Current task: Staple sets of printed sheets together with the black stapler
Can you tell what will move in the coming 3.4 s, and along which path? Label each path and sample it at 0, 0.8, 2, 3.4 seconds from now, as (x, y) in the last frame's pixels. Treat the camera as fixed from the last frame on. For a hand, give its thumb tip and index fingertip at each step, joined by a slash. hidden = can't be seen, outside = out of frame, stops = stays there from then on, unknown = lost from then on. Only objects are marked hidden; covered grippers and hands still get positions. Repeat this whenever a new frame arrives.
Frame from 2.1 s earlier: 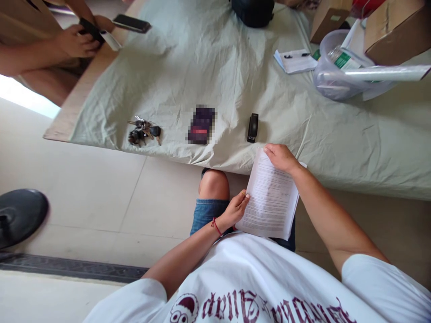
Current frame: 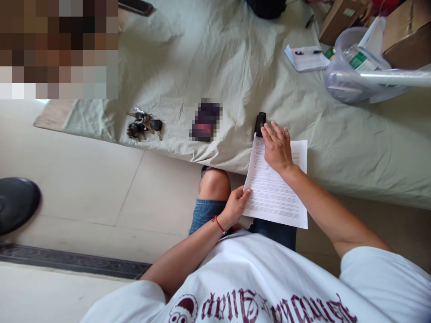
stack of printed sheets: (277, 182) (275, 180) (276, 195) (251, 206)
left hand: (254, 188)/(254, 193) (260, 193)/(260, 198) (258, 207)/(254, 208) unknown
right hand: (268, 142)/(259, 129) (267, 145)/(256, 131) (299, 194)/(301, 191) (274, 215)/(272, 207)

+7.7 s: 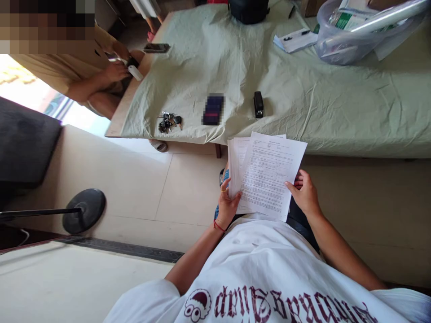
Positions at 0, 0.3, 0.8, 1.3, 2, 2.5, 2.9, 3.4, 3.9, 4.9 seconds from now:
stack of printed sheets: (265, 177) (263, 178) (265, 177) (267, 176) (263, 178) (264, 179) (264, 178) (274, 179) (267, 180) (277, 179)
left hand: (241, 192)/(230, 179) (238, 188)/(235, 182) (239, 188)/(235, 184) (232, 185)/(230, 190) (237, 188)/(233, 187) (232, 185)/(231, 191) (236, 190)/(234, 190) (241, 186)/(238, 185) unknown
right hand: (285, 181)/(295, 170) (281, 181)/(282, 178) (288, 175)/(288, 174) (289, 175)/(288, 173) (282, 178)/(286, 173) (285, 176)/(287, 173) (282, 171)/(284, 166) (299, 173)/(303, 169) (288, 174)/(289, 168) (297, 175)/(300, 170)

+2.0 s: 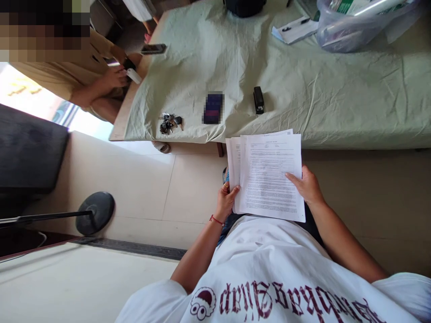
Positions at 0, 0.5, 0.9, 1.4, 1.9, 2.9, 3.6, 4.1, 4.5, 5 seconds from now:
stack of printed sheets: (266, 175) (267, 176) (267, 175) (277, 176) (270, 177) (280, 176) (278, 175) (281, 175) (279, 175) (287, 174)
right hand: (285, 174)/(290, 169) (289, 172)/(290, 169) (285, 167)/(287, 162) (303, 168)/(307, 165) (291, 170)/(292, 163) (301, 170)/(304, 166) (298, 171)/(301, 166) (304, 170)/(307, 165) (299, 171)/(301, 166) (317, 168)/(320, 162)

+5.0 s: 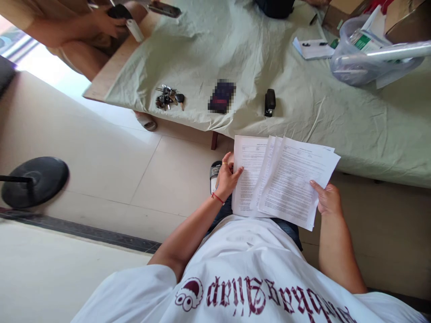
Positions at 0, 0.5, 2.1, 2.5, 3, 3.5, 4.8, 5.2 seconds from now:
stack of printed sheets: (281, 180) (274, 180) (271, 177) (277, 176) (292, 173) (329, 168) (295, 173) (293, 181)
right hand: (308, 181)/(311, 176) (292, 177)/(294, 173) (293, 175)/(296, 176) (299, 175)/(307, 170) (302, 191)/(304, 176) (309, 179)/(319, 157) unknown

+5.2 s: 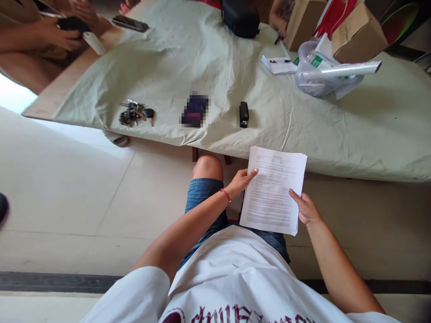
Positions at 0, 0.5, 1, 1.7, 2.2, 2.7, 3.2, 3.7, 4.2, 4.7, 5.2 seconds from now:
stack of printed sheets: (273, 190) (267, 187) (265, 176) (260, 178) (259, 179) (260, 179) (263, 184) (260, 182) (257, 186) (260, 185) (257, 183)
left hand: (260, 169)/(259, 177) (257, 161)/(258, 162) (264, 159)/(266, 160) (262, 160)/(263, 160) (261, 160)/(261, 161) unknown
right hand: (288, 191)/(282, 189) (279, 189)/(277, 185) (268, 150)/(263, 146) (258, 150)/(251, 146) (255, 150)/(245, 146) (251, 150)/(245, 146) (254, 150)/(247, 149) (258, 149)/(252, 148) (269, 151)/(264, 152) (293, 133)/(288, 134) (255, 150)/(250, 153)

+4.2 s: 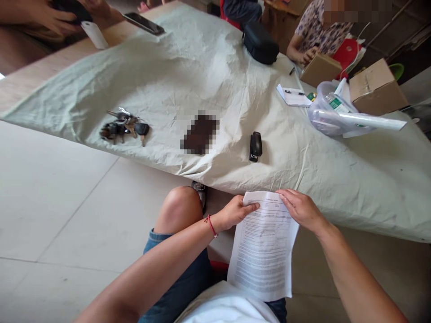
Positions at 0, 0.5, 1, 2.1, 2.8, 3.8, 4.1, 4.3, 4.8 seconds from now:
stack of printed sheets: (263, 244) (270, 247) (266, 244) (270, 216) (269, 205) (267, 203) (268, 203) stops
left hand: (262, 206)/(260, 211) (263, 208)/(261, 211) (261, 206)/(260, 208) (262, 207)/(262, 212) (253, 190)/(259, 202) (252, 187)/(257, 200) (254, 190)/(255, 205) (254, 191)/(255, 207) (253, 189)/(252, 208)
right hand: (281, 197)/(273, 195) (314, 187)/(307, 183) (266, 195)/(258, 196) (262, 164)/(260, 169) (260, 158)/(258, 163) (261, 155)/(262, 159) (263, 153)/(262, 156) (265, 132)/(262, 133) (241, 129)/(244, 126)

